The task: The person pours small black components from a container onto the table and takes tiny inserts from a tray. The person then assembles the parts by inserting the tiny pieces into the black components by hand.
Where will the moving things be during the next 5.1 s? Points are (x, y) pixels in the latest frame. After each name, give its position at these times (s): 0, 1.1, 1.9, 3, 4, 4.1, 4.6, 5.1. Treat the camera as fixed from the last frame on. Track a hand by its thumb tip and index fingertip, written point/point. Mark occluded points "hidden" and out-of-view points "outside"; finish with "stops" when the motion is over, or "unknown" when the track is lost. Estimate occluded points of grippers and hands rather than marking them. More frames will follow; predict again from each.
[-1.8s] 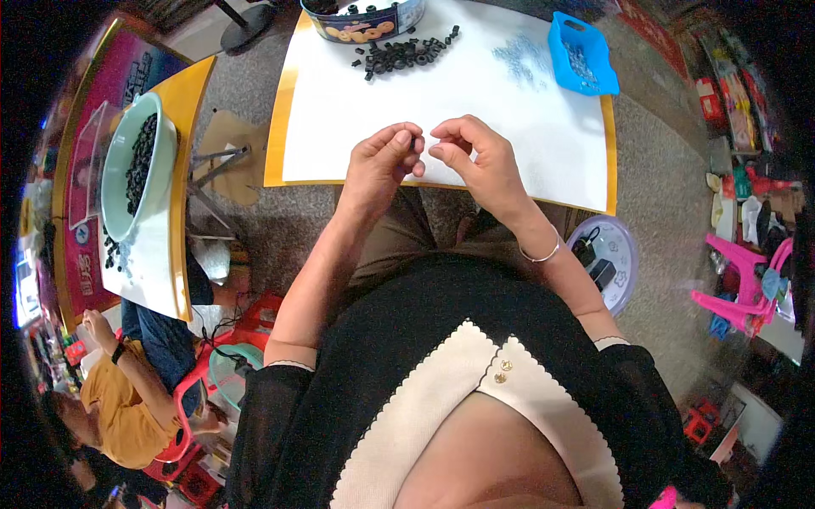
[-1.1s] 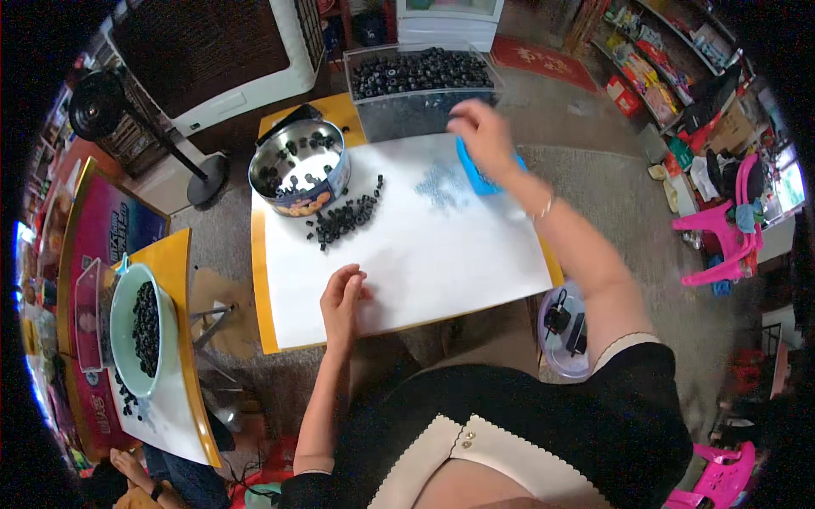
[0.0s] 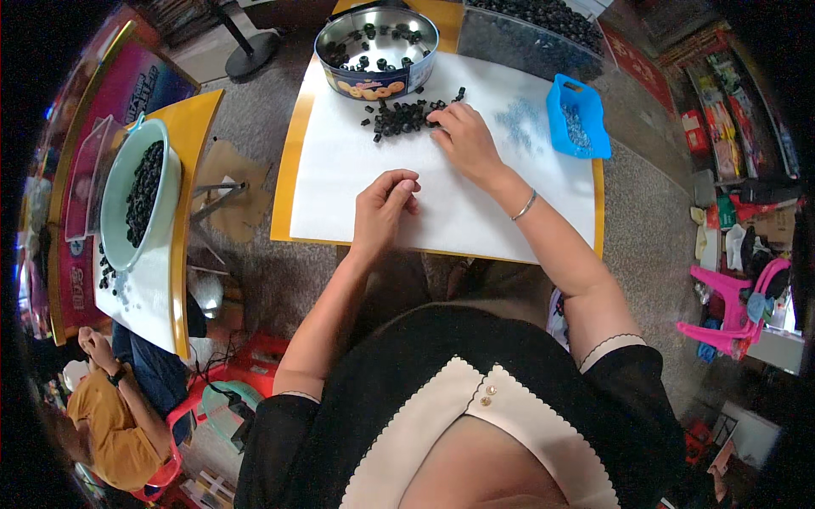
round black plastic cap: hidden (427, 174) (433, 201) (419, 188) (414, 189) (425, 191) (444, 203) (432, 211)
left hand: (409, 182)/(416, 178) (423, 180)/(426, 167) (420, 200)/(430, 190) (411, 188)/(418, 179) (407, 191)/(415, 181) (416, 192)/(423, 183) (439, 202)/(444, 193) (426, 207)/(435, 201)
right hand: (436, 132)/(436, 123) (450, 175)/(442, 180) (450, 208)/(449, 197) (536, 168)/(538, 161) (528, 157)/(530, 153) (512, 169)/(511, 163) (458, 202)/(458, 198) (439, 212)/(441, 208)

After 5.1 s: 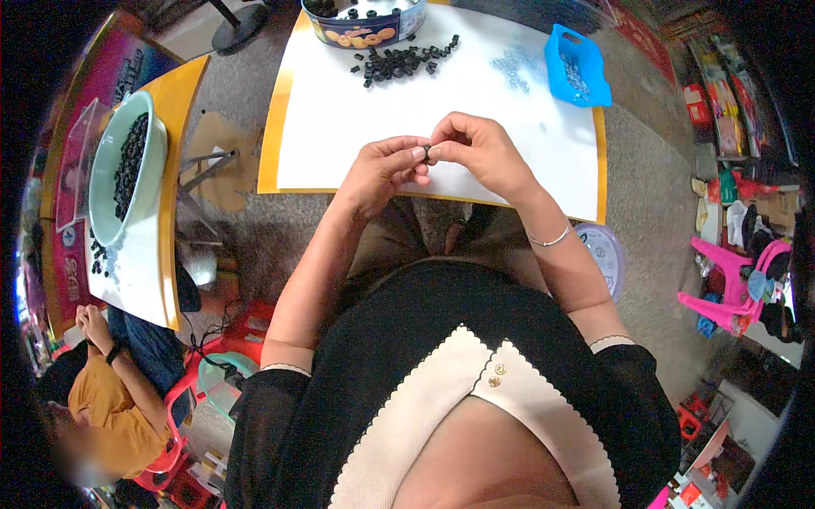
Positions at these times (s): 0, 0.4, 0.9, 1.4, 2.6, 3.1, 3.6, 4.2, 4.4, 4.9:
round black plastic cap: (427, 153) (427, 143) (401, 117) (409, 117) (422, 134) (432, 156) (441, 150) (438, 151) (445, 141) (464, 118)
small black plastic insert: hidden hidden (432, 69) (428, 97) (427, 137) hidden hidden hidden hidden hidden
left hand: (420, 149)/(429, 145) (418, 139)/(429, 136) (390, 117)/(402, 109) (399, 116)/(410, 110) (416, 131)/(424, 126) (424, 154)/(441, 154) (432, 145)/(445, 143) (432, 143)/(453, 148) (432, 142)/(454, 146) (433, 130)/(448, 122)
right hand: (434, 152)/(436, 149) (432, 145)/(432, 133) (438, 75)/(445, 74) (431, 101)/(433, 93) (433, 143)/(437, 135) (436, 163)/(439, 148) (441, 158)/(437, 141) (454, 149)/(436, 133) (454, 155)/(440, 132) (471, 126)/(470, 110)

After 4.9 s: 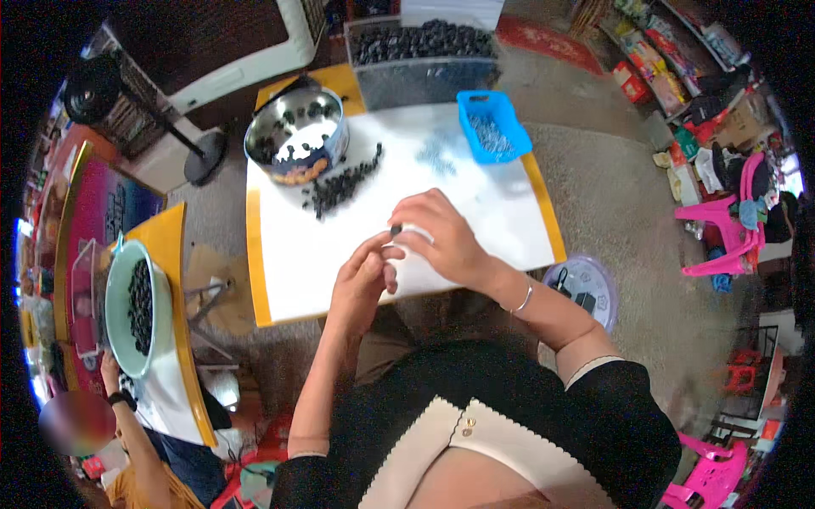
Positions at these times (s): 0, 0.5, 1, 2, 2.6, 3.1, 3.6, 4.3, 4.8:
left hand: (375, 249)/(389, 233) (348, 244)/(352, 240) (347, 242)/(353, 237) (428, 216)/(430, 216) (419, 218)/(425, 222) (416, 218)/(418, 222) (414, 213)/(416, 201) (307, 222)/(303, 215) (321, 217)/(315, 207)
right hand: (404, 234)/(398, 222) (449, 24)/(452, 22) (463, 173)/(463, 171) (443, 218)/(443, 222) (438, 220)/(437, 218) (435, 222)/(433, 222) (448, 217)/(447, 208) stops

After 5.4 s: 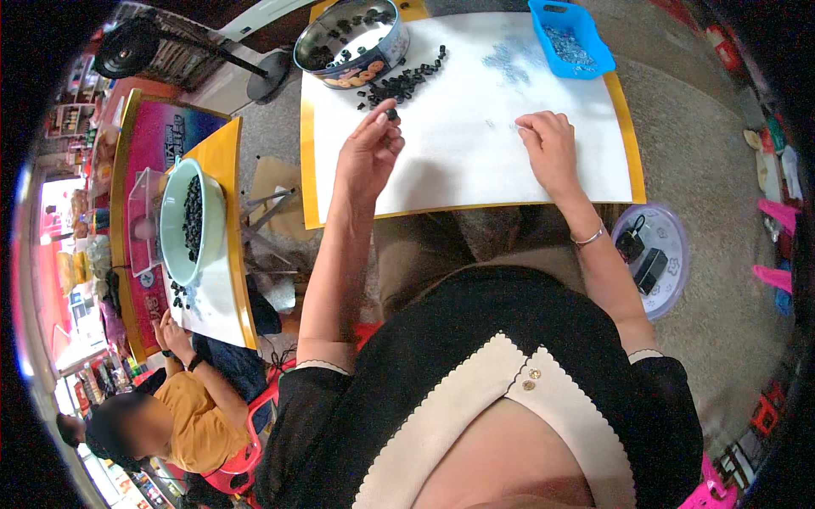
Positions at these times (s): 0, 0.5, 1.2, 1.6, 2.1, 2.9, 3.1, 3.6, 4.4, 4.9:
round black plastic cap: (391, 115) (433, 146) (454, 154) (450, 162) (438, 156) (373, 144) (359, 145) (369, 147) (422, 149) (420, 153)
small black plastic insert: (360, 107) (360, 107) (360, 107) (360, 107) (360, 107) (360, 107) (360, 107) (383, 123) (426, 148) (428, 150)
left hand: (381, 115)/(393, 103) (420, 146)/(437, 139) (445, 155)/(453, 146) (444, 159)/(452, 154) (425, 155)/(441, 148) (363, 149)/(375, 140) (347, 150)/(359, 137) (356, 150)/(370, 137) (409, 150)/(420, 140) (420, 156)/(423, 141)
right hand: (525, 129)/(524, 123) (518, 130)/(517, 125) (462, 152)/(461, 149) (460, 161)/(463, 157) (442, 146)/(444, 149) (403, 127)/(395, 116) (391, 119)/(385, 114) (387, 123)/(383, 118) (435, 151)/(423, 138) (437, 155)/(429, 149)

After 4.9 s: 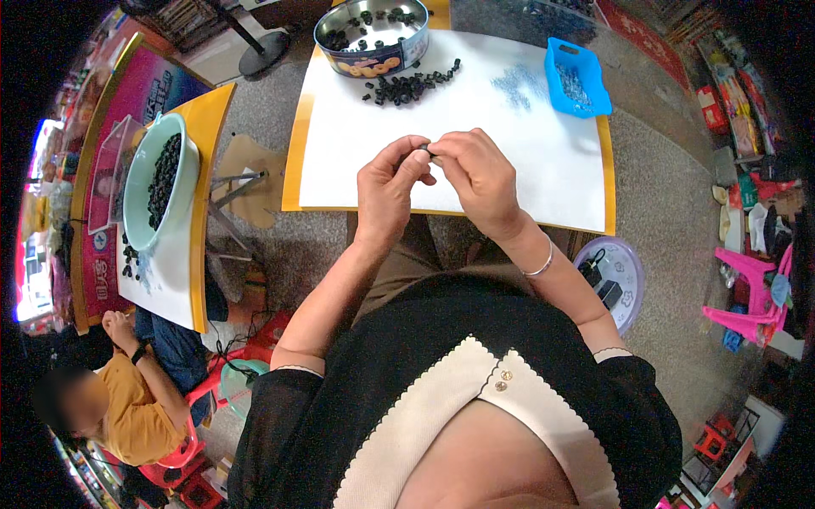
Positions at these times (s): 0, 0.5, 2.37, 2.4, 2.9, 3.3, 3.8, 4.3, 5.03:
round black plastic cap: (425, 151) (432, 148) (440, 170) (440, 170) (437, 171) (438, 173) hidden hidden hidden
small black plastic insert: (439, 149) (441, 151) (447, 163) (447, 162) (447, 171) hidden hidden hidden hidden
left hand: (424, 154)/(428, 142) (430, 151)/(434, 137) (434, 170)/(444, 162) (433, 169)/(445, 162) (427, 171)/(438, 163) (431, 172)/(440, 164) (443, 174)/(450, 170) (424, 170)/(436, 170) (396, 136)/(401, 132)
right hand: (443, 156)/(439, 149) (449, 154)/(448, 144) (457, 168)/(453, 159) (458, 167)/(453, 159) (456, 174)/(452, 163) (461, 175)/(450, 166) (452, 181)/(449, 169) (453, 187)/(453, 175) (529, 17)/(531, 9)

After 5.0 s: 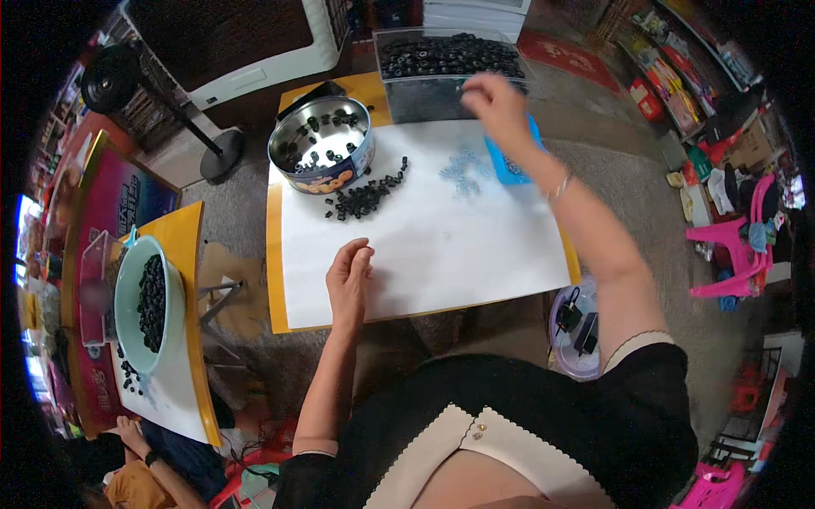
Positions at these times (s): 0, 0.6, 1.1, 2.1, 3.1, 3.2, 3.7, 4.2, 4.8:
round black plastic cap: hidden hidden hidden (388, 226) (414, 240) (418, 239) hidden hidden (379, 247)
left hand: (368, 247)/(371, 240) (370, 251)/(374, 246) (374, 247)/(376, 243) (380, 228)/(382, 221) (413, 246)/(413, 235) (417, 243)/(418, 231) (429, 239)/(432, 230) (431, 239)/(436, 232) (374, 253)/(377, 240)
right hand: (469, 98)/(470, 88) (436, 84)/(431, 78) (379, 189)/(375, 185) (397, 230)/(391, 219) (458, 229)/(456, 225) (456, 225)/(453, 220) (439, 232)/(437, 230) (443, 238)/(441, 237) (453, 212)/(454, 212)

